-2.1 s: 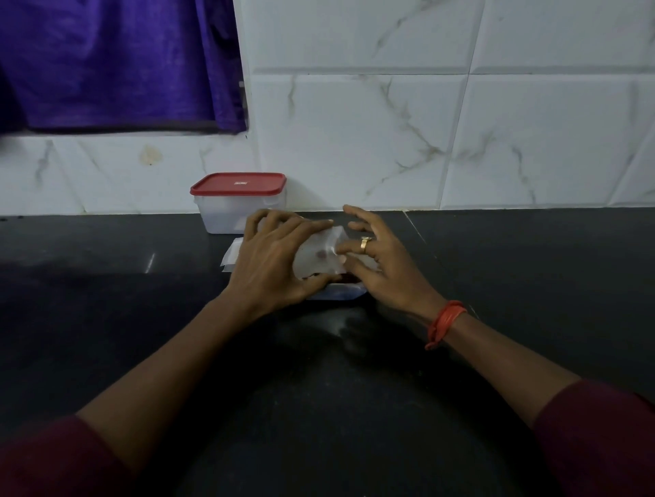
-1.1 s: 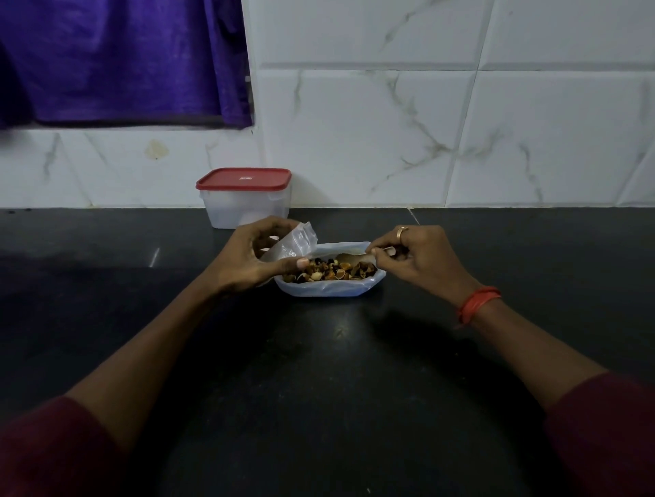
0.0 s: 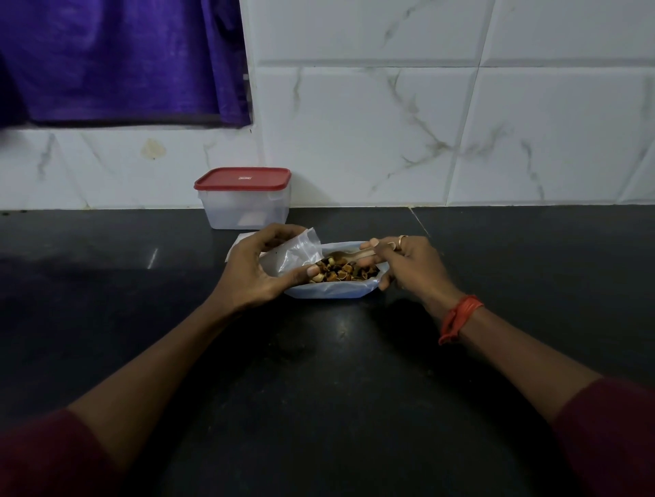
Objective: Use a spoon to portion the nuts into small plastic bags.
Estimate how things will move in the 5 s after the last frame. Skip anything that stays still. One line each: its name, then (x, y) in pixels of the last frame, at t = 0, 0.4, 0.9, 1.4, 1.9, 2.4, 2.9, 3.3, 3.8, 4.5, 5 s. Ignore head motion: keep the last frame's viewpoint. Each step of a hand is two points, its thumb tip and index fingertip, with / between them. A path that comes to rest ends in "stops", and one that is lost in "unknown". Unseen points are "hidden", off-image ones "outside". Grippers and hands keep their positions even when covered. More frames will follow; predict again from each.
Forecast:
small clear zip bag: (293, 253) (292, 252) (293, 253) (304, 257) (302, 256) (283, 236) (284, 238) (288, 244) (291, 246) stops
small wooden spoon: (360, 254) (365, 255) (380, 246) (352, 240) (344, 244) (363, 221) (386, 248) (376, 252) (375, 255) (371, 256) (379, 248)
left hand: (315, 270)/(307, 234) (314, 268)/(307, 233) (314, 270)/(302, 232) (329, 272)/(318, 234) (321, 271)/(313, 228) (295, 249)/(292, 221) (299, 245)/(294, 225) (304, 251)/(303, 230) (304, 256)/(301, 229) (305, 257)/(302, 225) (311, 264)/(302, 229)
right hand: (374, 237)/(362, 249) (383, 239)/(371, 250) (403, 231)/(389, 239) (372, 222)/(356, 229) (350, 248)/(343, 236) (383, 214)/(377, 211) (383, 234)/(384, 236) (388, 232)/(374, 244) (389, 240)/(373, 251) (390, 244)/(371, 249) (398, 233)/(379, 241)

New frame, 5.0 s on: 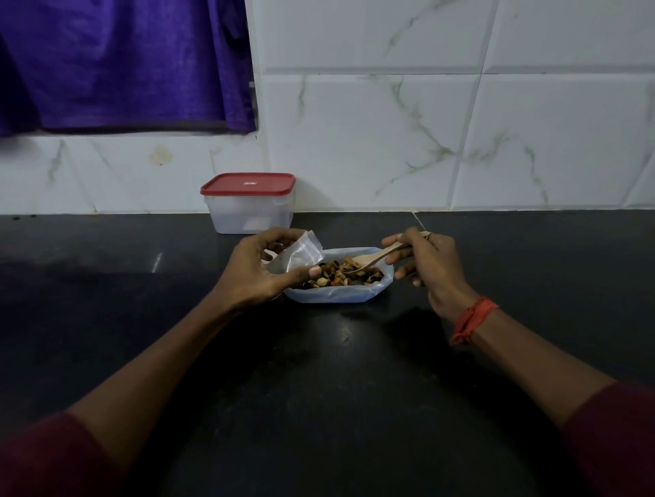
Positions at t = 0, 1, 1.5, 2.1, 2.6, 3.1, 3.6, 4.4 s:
small clear zip bag: (297, 255) (305, 257) (281, 239) (291, 243) (291, 244) (293, 244) (294, 252) (309, 255)
small wooden spoon: (383, 253) (347, 245) (375, 250) (368, 262) (370, 263) (367, 267) (384, 252) (348, 247)
left hand: (316, 268)/(307, 233) (322, 269)/(317, 235) (289, 240)/(286, 216) (303, 254)/(300, 225) (303, 255)/(298, 226) (309, 257)/(299, 226) (314, 266)/(304, 225) (328, 272)/(321, 229)
right hand: (402, 238)/(383, 246) (353, 251)/(340, 243) (378, 238)/(367, 243) (368, 260)/(360, 256) (383, 253)/(369, 255) (386, 256)/(370, 261) (404, 238)/(384, 244) (357, 244)/(340, 242)

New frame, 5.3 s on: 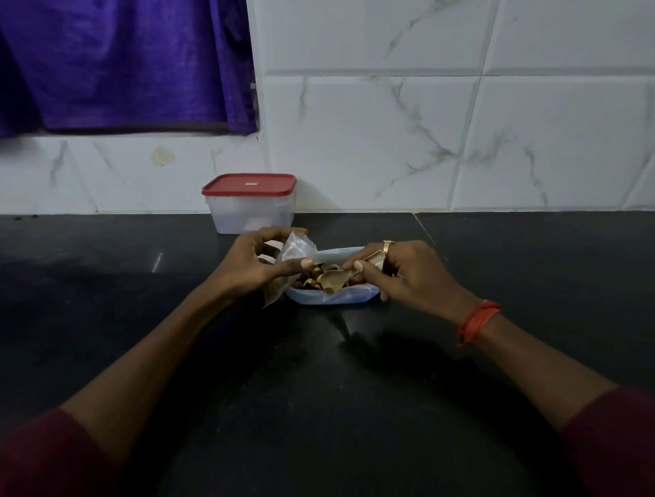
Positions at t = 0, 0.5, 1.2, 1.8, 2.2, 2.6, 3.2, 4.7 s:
small clear zip bag: (289, 264) (285, 273) (283, 280) (287, 282) (288, 283) (290, 282) (293, 280) (296, 283)
small wooden spoon: (352, 272) (357, 275) (364, 263) (375, 257) (376, 258) (374, 261) stops
left hand: (307, 261)/(307, 232) (306, 267)/(305, 238) (299, 279)/(294, 248) (304, 286)/(300, 253) (303, 288)/(302, 255) (303, 282)/(299, 249) (306, 281)/(298, 245) (313, 282)/(302, 245)
right hand: (356, 259)/(346, 261) (358, 271)/(351, 265) (362, 256)/(354, 249) (375, 255)/(367, 250) (381, 247)/(372, 253) (377, 249)/(371, 255) (389, 247)/(375, 256) (370, 246)/(366, 253)

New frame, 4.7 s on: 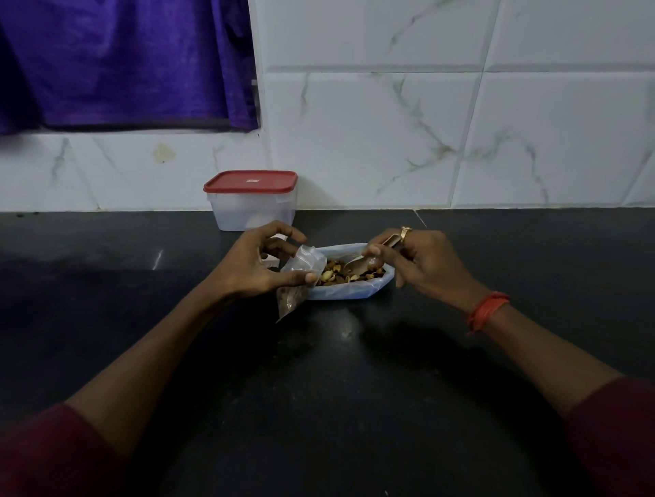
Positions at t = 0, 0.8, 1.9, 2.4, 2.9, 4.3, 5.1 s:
small clear zip bag: (299, 279) (299, 280) (300, 280) (300, 280) (302, 280) (303, 280) (343, 290)
small wooden spoon: (372, 256) (358, 270) (375, 262) (372, 259) (365, 243) (371, 269) hidden
left hand: (316, 278)/(305, 241) (316, 279)/(305, 243) (315, 278)/(306, 244) (316, 278)/(307, 244) (322, 282)/(309, 243) (318, 279)/(308, 239) (298, 221)/(310, 232)
right hand: (373, 242)/(368, 249) (364, 263)/(352, 258) (388, 245)/(377, 261) (390, 243)/(376, 252) (388, 228)/(371, 237) (367, 272)/(363, 262) (352, 267)/(344, 263)

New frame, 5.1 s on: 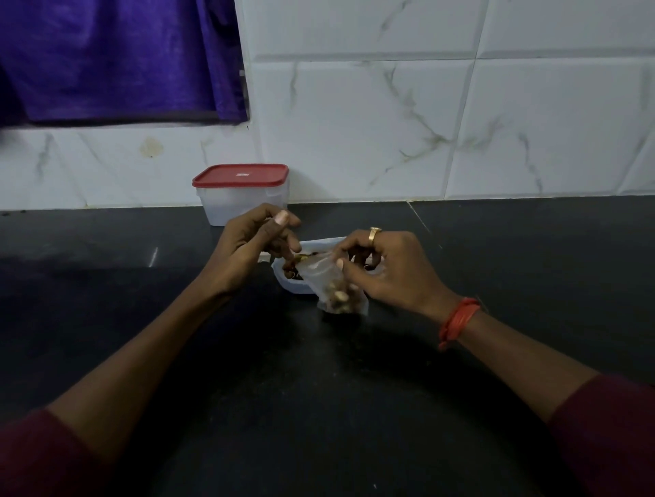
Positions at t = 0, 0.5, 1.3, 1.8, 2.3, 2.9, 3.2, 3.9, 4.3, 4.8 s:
small clear zip bag: (333, 284) (333, 252) (307, 232) (322, 243) (326, 255) (329, 268) (333, 273) (327, 267) (327, 266) (321, 258)
left hand: (285, 214)/(299, 225) (336, 284)/(342, 248) (326, 264)/(325, 243) (326, 259)/(328, 237) (316, 244)/(316, 243) (322, 248)/(321, 243) (322, 249)/(320, 244) (317, 243)/(315, 240) (314, 242)/(313, 237) (304, 233)/(305, 232)
right hand: (341, 260)/(334, 256) (358, 224)/(353, 217) (334, 267)/(335, 231) (340, 248)/(343, 245) (339, 242)/(339, 235) (338, 249)/(341, 243) (339, 251)/(341, 245) (343, 247)/(348, 243) (346, 249)/(351, 245) (353, 242)/(360, 246)

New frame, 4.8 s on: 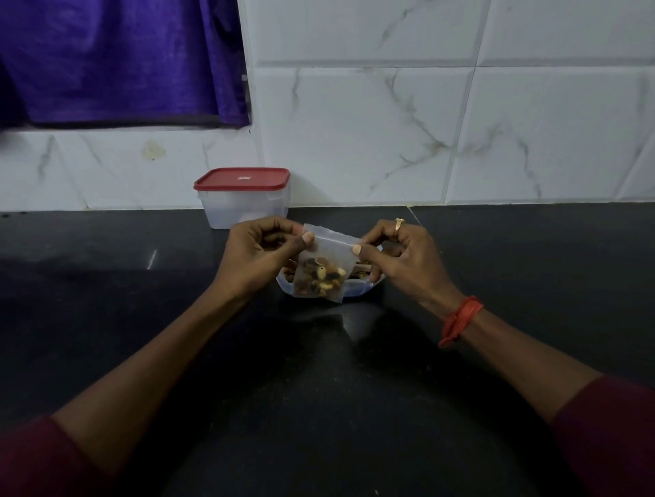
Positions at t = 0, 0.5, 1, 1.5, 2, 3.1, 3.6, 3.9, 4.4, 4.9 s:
small clear zip bag: (326, 263) (334, 278) (333, 279) (324, 255) (322, 243) (404, 233) (393, 233) (393, 233) (393, 233) hidden
small clear zip bag: (235, 248) (235, 248) (235, 248) (235, 248) (235, 248) (235, 248) (254, 246) (254, 248) (257, 202) (309, 210)
left hand: (306, 238)/(307, 236) (328, 251)/(327, 246) (329, 252)/(325, 251) (300, 226)/(298, 226) (291, 222)/(294, 220) (233, 196)/(233, 193) (251, 261)/(249, 240) (253, 257)/(251, 242) (233, 200)/(244, 201) (279, 216)/(294, 219)
right hand: (354, 247)/(361, 251) (339, 254)/(345, 246) (337, 255)/(342, 253) (367, 241)/(370, 242) (331, 268)/(337, 249) (411, 233)/(424, 242) (373, 210)/(377, 199) (341, 248)/(339, 239) (345, 239)/(345, 226) (366, 224)/(361, 215)

